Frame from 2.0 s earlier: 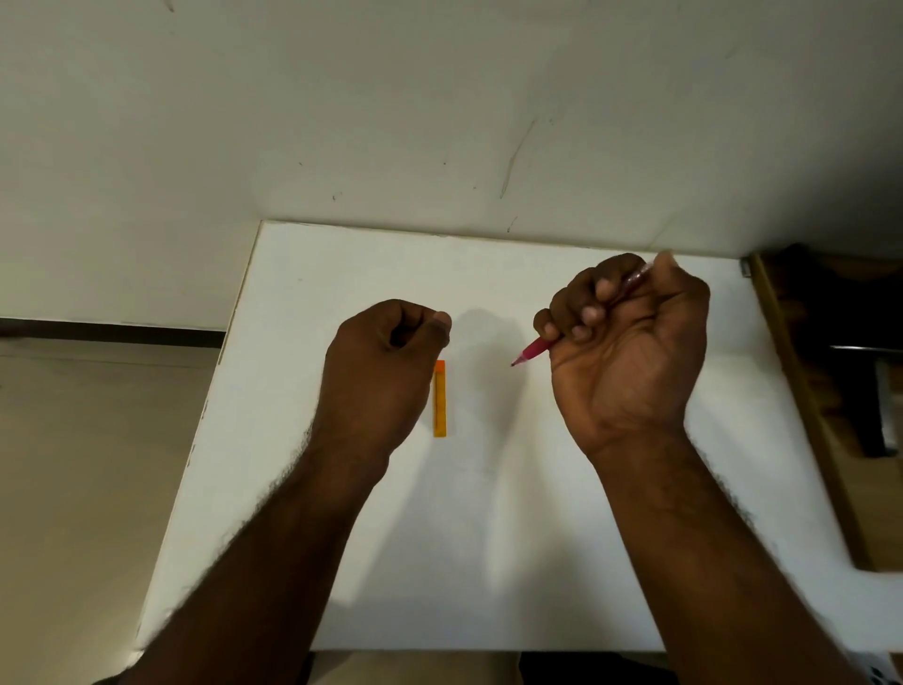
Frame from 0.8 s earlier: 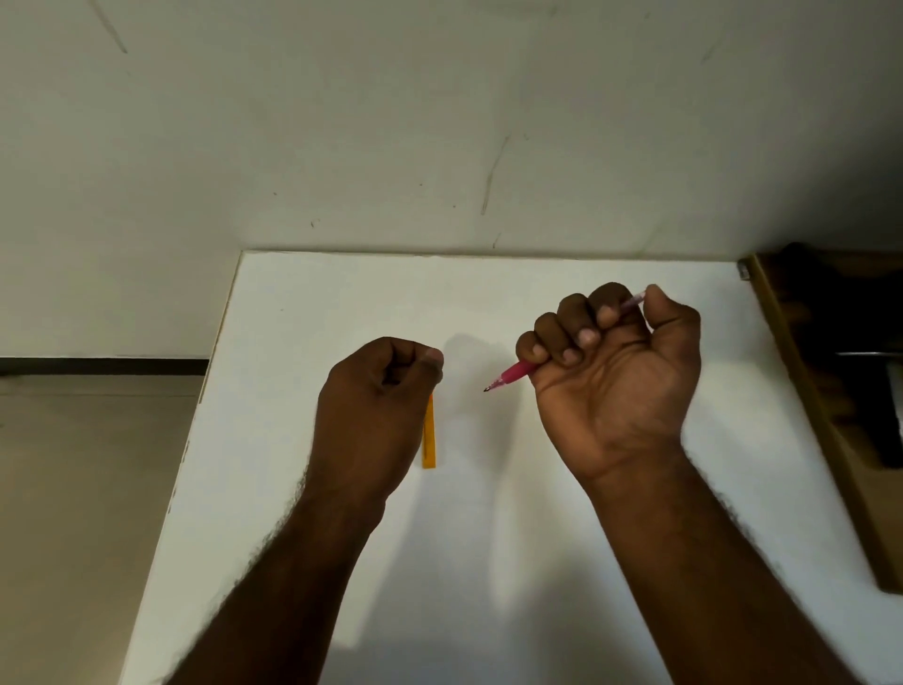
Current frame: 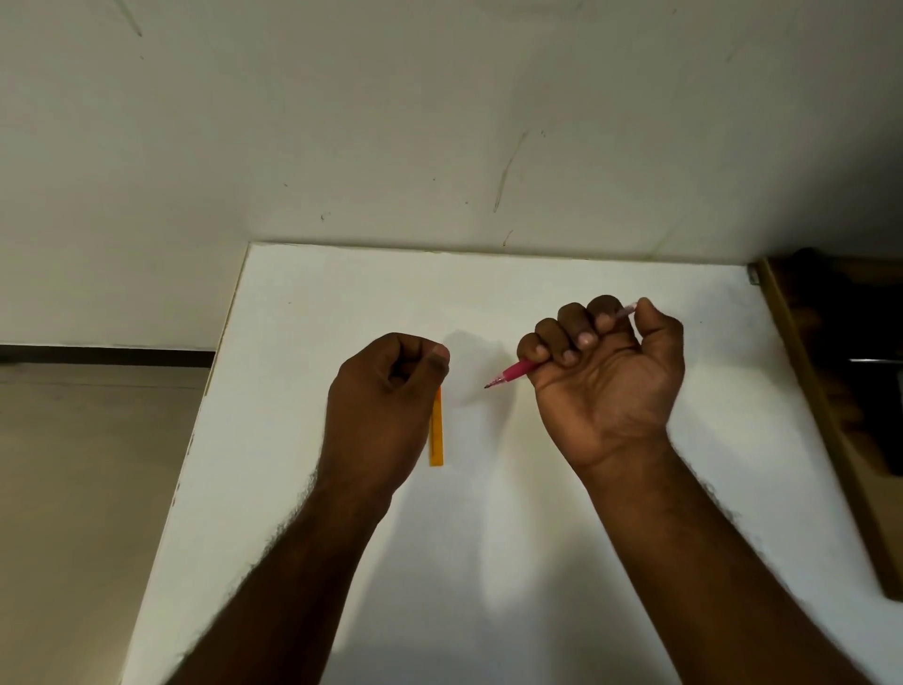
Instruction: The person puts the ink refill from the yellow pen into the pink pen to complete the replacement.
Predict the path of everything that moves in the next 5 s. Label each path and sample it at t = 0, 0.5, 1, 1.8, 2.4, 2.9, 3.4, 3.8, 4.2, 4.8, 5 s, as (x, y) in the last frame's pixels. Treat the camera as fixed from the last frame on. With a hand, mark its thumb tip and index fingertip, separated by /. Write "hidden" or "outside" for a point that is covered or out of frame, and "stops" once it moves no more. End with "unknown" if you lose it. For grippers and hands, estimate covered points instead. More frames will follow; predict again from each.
pink pen: (562, 346) (560, 347) (562, 349) (571, 343) (612, 385) (622, 336) (600, 340) (610, 366) (615, 387) (617, 382) (620, 361)
left hand: (433, 348)/(443, 362) (438, 351)/(447, 365) (439, 351)/(445, 367) (437, 355)/(446, 370) (439, 389)/(448, 401) (433, 354)/(445, 357) (441, 358)/(450, 366) (458, 385)/(467, 399) (457, 411)/(462, 426) (461, 398)/(468, 411) (459, 383)/(471, 394)
right hand: (625, 302)/(602, 329) (624, 303)/(601, 330) (628, 307)/(603, 333) (631, 294)/(600, 326) (696, 330)/(657, 369) (743, 262)/(659, 303) (674, 291)/(642, 316) (693, 311)/(660, 347) (707, 332)/(659, 368) (702, 331)/(667, 365) (709, 311)/(672, 344)

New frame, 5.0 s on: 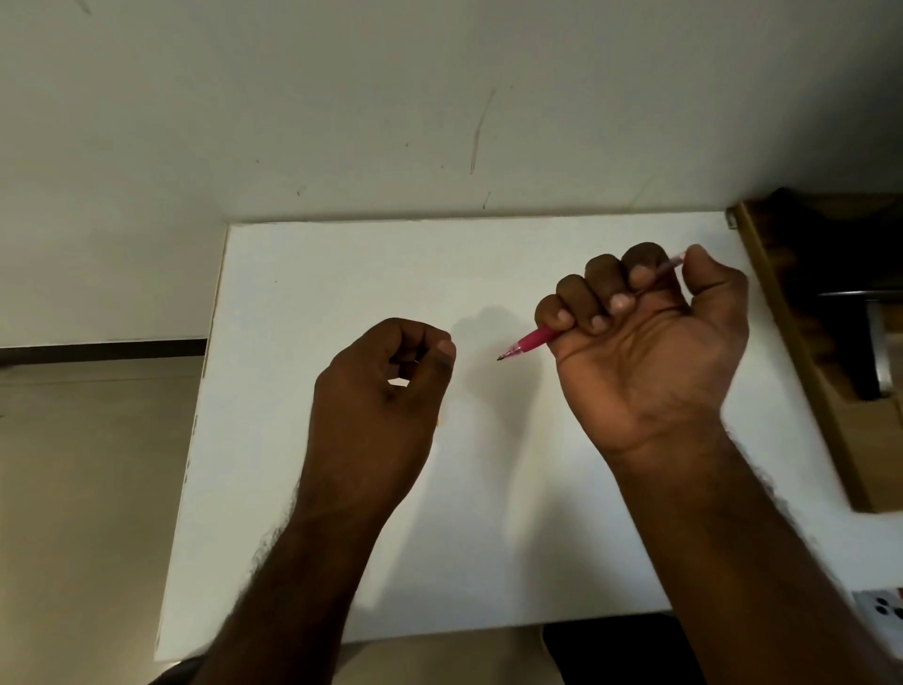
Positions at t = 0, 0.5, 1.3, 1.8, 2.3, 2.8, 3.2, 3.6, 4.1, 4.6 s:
pink pen: (591, 308) (562, 300) (564, 296) (565, 293) (567, 294) (567, 294) (566, 290) (560, 293) stops
left hand: (441, 341)/(453, 351) (427, 324)/(438, 334) (425, 323)/(435, 331) (427, 320)/(435, 331) (427, 318)/(437, 326) (431, 316)/(441, 325) (427, 315)/(438, 324) (427, 313)/(438, 321) (400, 304)/(411, 291) (380, 304)/(383, 275)
right hand: (672, 253)/(637, 287) (629, 249)/(601, 278) (633, 245)/(604, 276) (633, 241)/(603, 274) (634, 244)/(605, 278) (635, 242)/(606, 276) (632, 239)/(604, 271) (629, 241)/(601, 273) (617, 236)/(593, 268) (616, 238)/(592, 269)

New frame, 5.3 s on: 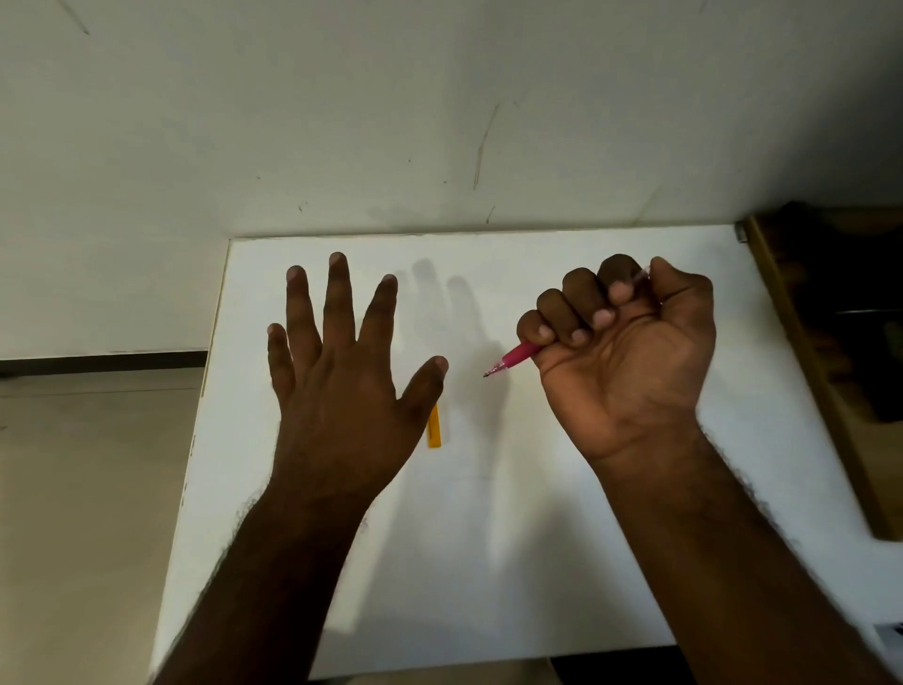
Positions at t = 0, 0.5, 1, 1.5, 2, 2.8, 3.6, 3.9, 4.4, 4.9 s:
pink pen: (569, 323) (568, 323) (568, 312) (585, 316) (584, 317) (571, 310) (571, 321) stops
left hand: (440, 354)/(384, 275) (449, 355)/(393, 272) (451, 351)/(386, 267) (456, 337)/(373, 258) (459, 337)/(373, 257) (459, 338)/(373, 260) (461, 340)/(377, 260) (465, 341)/(383, 261) (470, 348)/(387, 266) (471, 348)/(389, 266)
right hand: (638, 265)/(614, 300) (638, 263)/(614, 302) (631, 254)/(598, 271) (656, 261)/(620, 298) (656, 256)/(620, 297) (629, 244)/(583, 303) (638, 257)/(600, 306) (639, 256)/(604, 309) stops

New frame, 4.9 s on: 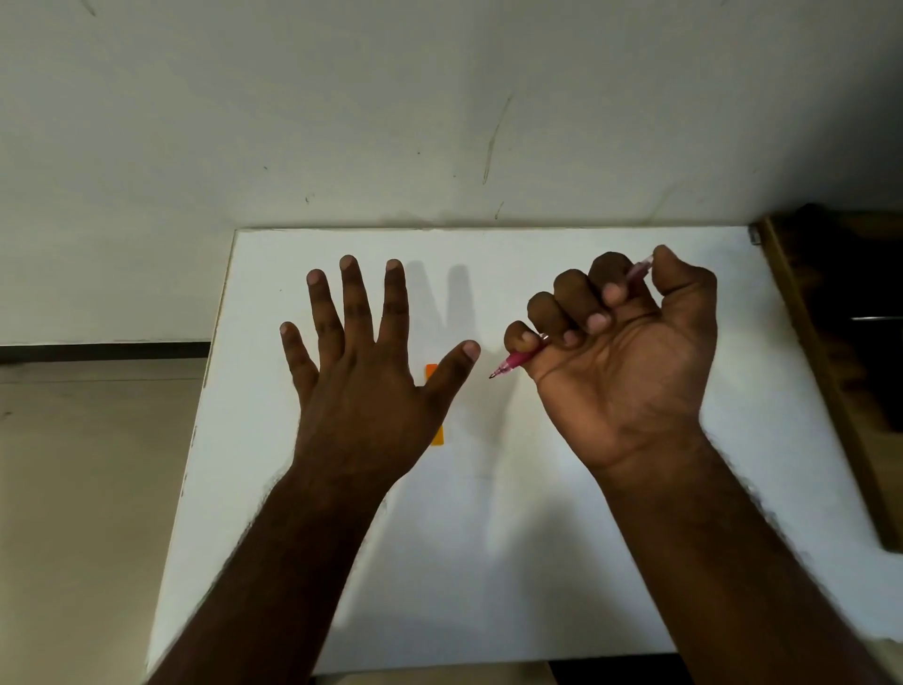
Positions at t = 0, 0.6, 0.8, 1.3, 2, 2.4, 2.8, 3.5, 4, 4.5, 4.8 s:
right hand: (644, 252)/(610, 303) (654, 257)/(615, 299) (656, 261)/(621, 302) (659, 264)/(624, 305) (657, 271)/(627, 313) (653, 270)/(620, 311) (652, 269)/(619, 310) (658, 269)/(628, 308) (660, 268)/(630, 304) stops

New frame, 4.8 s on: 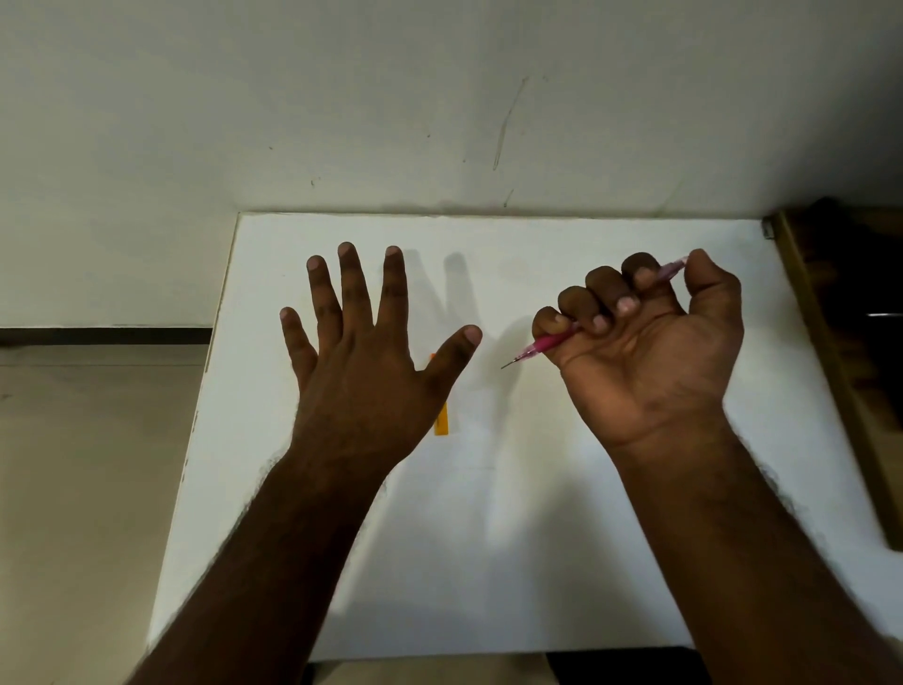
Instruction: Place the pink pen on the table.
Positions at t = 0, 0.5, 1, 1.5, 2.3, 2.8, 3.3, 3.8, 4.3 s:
pink pen: (600, 311) (595, 312) (599, 307) (596, 313) (594, 313) (595, 312) (513, 324) (498, 367) (499, 372)
left hand: (470, 323)/(384, 242) (455, 316)/(387, 243) (473, 357)/(420, 269) (491, 367)/(433, 264) (499, 362)/(441, 266) (485, 361)/(429, 264) (450, 376)/(435, 334) (437, 388)/(433, 352) (437, 389)/(433, 351)
right hand: (673, 256)/(639, 289) (669, 259)/(638, 290) (677, 256)/(641, 288) (669, 262)/(643, 293) (671, 259)/(635, 292) (673, 259)/(642, 293) (512, 294)/(502, 282) (483, 333)/(501, 336) (479, 336)/(503, 346)

